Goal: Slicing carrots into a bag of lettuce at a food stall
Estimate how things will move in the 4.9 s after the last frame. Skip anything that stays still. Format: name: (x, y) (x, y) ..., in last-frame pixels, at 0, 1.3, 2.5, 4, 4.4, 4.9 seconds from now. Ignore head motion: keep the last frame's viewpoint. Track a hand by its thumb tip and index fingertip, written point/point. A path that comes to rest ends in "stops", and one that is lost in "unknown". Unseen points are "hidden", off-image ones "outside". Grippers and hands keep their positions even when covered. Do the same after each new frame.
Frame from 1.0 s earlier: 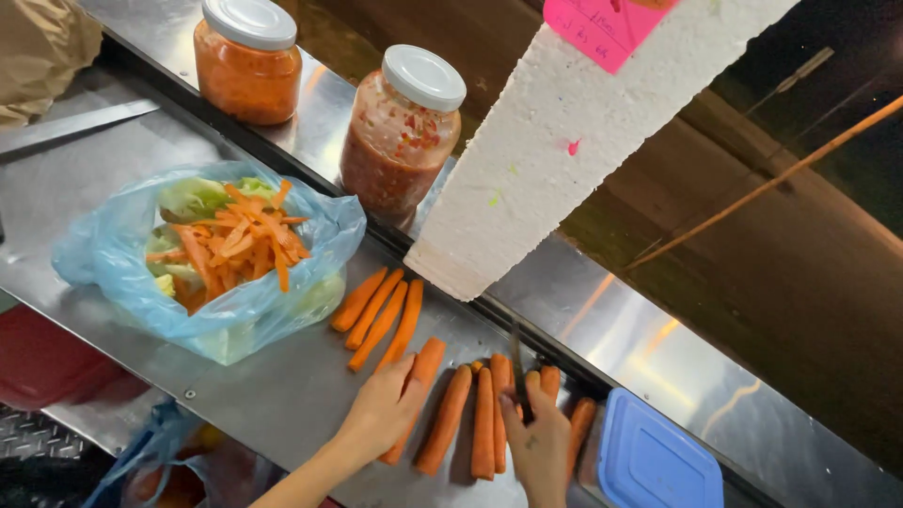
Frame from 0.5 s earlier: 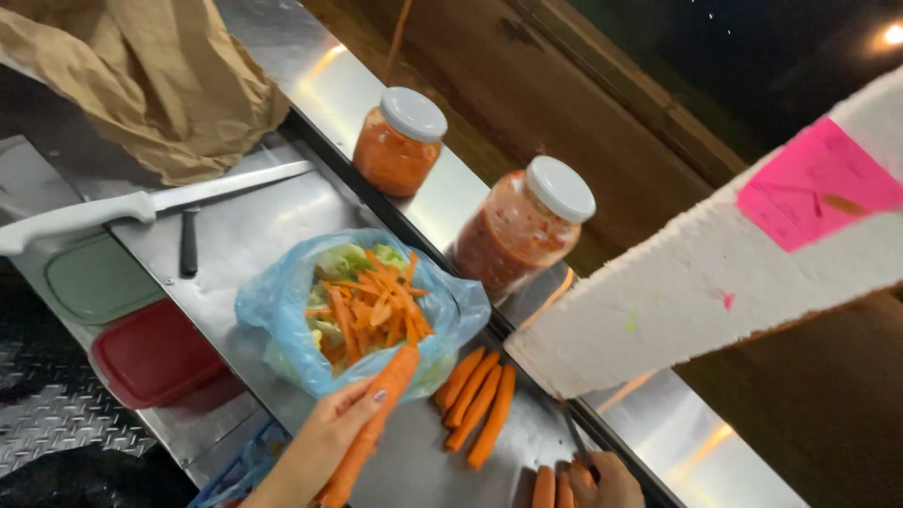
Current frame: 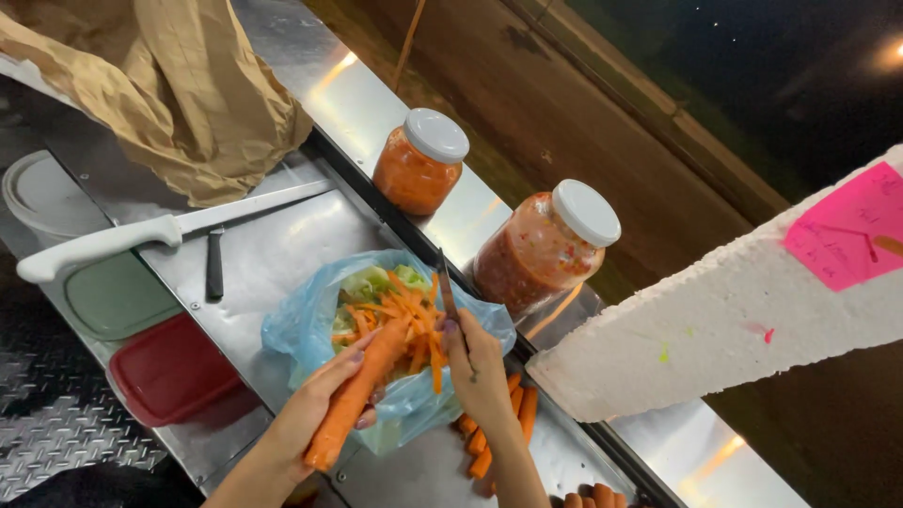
large orange carrot: (357, 394) (372, 397) (384, 350) (362, 334) stops
small paring knife: (450, 303) (440, 320) (418, 309) (437, 294) (442, 299) (432, 296)
left hand: (360, 360)/(376, 333) (381, 358)/(407, 328) (394, 315)/(411, 296) (380, 299)/(401, 280) (381, 308)/(411, 293) (388, 302)/(411, 288)
right hand: (450, 321)/(439, 338) (401, 351)/(443, 368) (378, 357)/(421, 346) (432, 303)/(437, 337) (398, 322)/(440, 334) (413, 312)/(429, 342)

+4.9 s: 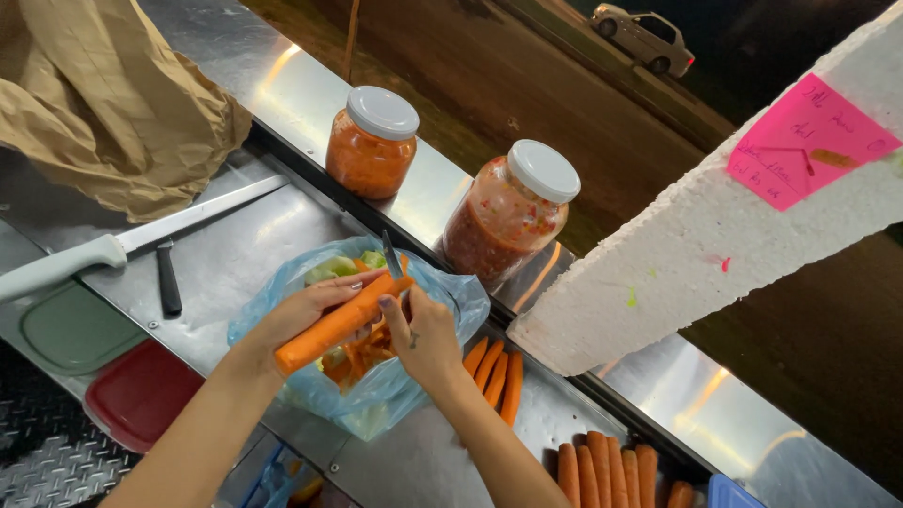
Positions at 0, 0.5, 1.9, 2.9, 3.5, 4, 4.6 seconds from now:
large orange carrot: (336, 325) (347, 314) (331, 340) (343, 368) (341, 368) (344, 351) (351, 320)
small paring knife: (398, 278) (376, 292) (404, 281) (415, 305) (406, 307) (400, 291) (399, 286)
left hand: (354, 291)/(377, 273) (363, 285)/(376, 272) (347, 308)/(373, 288) (360, 333)/(387, 307) (361, 334)/(387, 311) (359, 318)/(378, 295) (360, 284)/(372, 264)
right hand: (380, 296)/(402, 324) (324, 335)/(376, 331) (368, 317)/(416, 314) (380, 317)/(405, 342) (386, 334)/(423, 339) (367, 323)/(403, 332) (367, 307)/(399, 318)

